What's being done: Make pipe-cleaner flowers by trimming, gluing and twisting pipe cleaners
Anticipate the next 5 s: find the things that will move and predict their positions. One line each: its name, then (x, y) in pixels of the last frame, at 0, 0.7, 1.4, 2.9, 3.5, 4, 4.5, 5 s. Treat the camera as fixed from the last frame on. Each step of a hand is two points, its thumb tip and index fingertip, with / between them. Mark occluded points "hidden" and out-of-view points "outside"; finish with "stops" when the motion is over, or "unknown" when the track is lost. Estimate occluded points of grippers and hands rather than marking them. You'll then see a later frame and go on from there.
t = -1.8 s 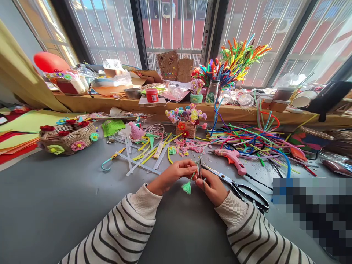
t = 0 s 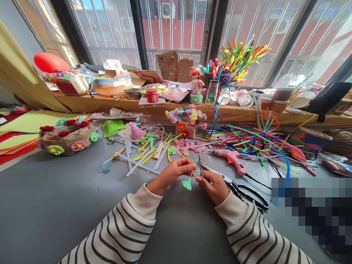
light green pipe-cleaner flower: (188, 183) (188, 186) (191, 186) (190, 189) (190, 188) (190, 188) (189, 191) (189, 193)
left hand: (196, 166)/(193, 171) (198, 169)/(193, 173) (197, 168)/(193, 171) (199, 171)/(195, 174) (199, 172)/(195, 174) (199, 172)/(194, 174) (200, 174)/(195, 177) (202, 177)/(196, 179)
right hand: (196, 177)/(203, 188) (196, 180)/(195, 185) (197, 179)/(202, 188) (198, 180)/(197, 187) (198, 176)/(199, 187) (198, 175)/(203, 187) (198, 175)/(203, 186) (199, 176)/(199, 186)

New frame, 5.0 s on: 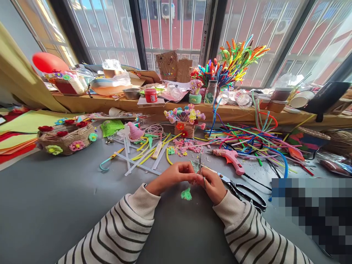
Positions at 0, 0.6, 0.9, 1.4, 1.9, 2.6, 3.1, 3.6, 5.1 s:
light green pipe-cleaner flower: (187, 193) (187, 187) (186, 187) (187, 188) (192, 155) (179, 142) (177, 142) (182, 144) (183, 146)
small metal scissors: (200, 167) (201, 166) (200, 167) (200, 166) (204, 165) (198, 169) (194, 172) (191, 180) (189, 181)
left hand: (199, 177)/(194, 178) (197, 171)/(194, 170) (197, 172)/(193, 171) (197, 172)/(194, 172) (189, 159)/(191, 157) (184, 155)/(182, 152) (183, 155)/(181, 155) (187, 158)/(184, 160) (187, 157)/(181, 163)
right hand: (197, 175)/(198, 185) (198, 174)/(200, 186) (198, 176)/(197, 186) (196, 174)/(202, 186) (199, 171)/(200, 183) (194, 179)/(198, 188) (191, 184)/(199, 191) (186, 192)/(196, 190) (185, 192)/(197, 193)

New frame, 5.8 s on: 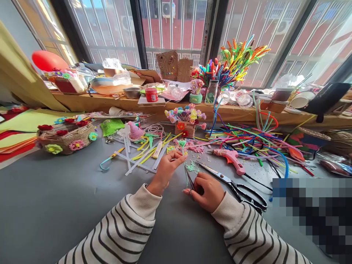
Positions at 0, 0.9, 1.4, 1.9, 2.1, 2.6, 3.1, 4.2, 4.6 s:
light green pipe-cleaner flower: (182, 145) (177, 142) (195, 151) (201, 150) (202, 149) (199, 151) (200, 151) (203, 150) (202, 149)
small metal scissors: (190, 180) (194, 174) (196, 173) (199, 171) stops
left hand: (186, 157)/(183, 162) (183, 153)/(181, 155) (193, 163)/(190, 167) (196, 167)/(193, 172) (197, 169)/(196, 173) (197, 170)/(195, 175) (198, 169)/(194, 173) (197, 168)/(192, 171) (196, 167)/(192, 170)
right hand: (186, 191)/(198, 193) (189, 184)/(200, 191) (192, 184)/(196, 189) (194, 179)/(201, 188) (195, 177)/(203, 187) (194, 180)/(197, 187) (193, 180)/(199, 189) (195, 178)/(199, 188) (193, 181)/(196, 188)

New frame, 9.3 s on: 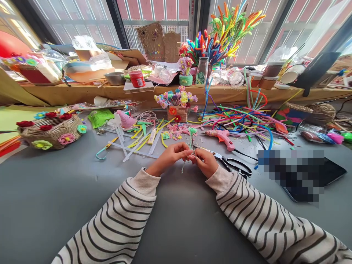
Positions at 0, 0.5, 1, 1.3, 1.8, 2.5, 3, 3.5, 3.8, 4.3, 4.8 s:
left hand: (192, 152)/(189, 155) (191, 149)/(187, 153) (188, 147)/(187, 151) (189, 148)/(188, 153) (190, 148)/(189, 154) (189, 147)/(187, 151) (188, 147)/(187, 151) (189, 148)/(187, 152) (189, 147)/(187, 152) stops

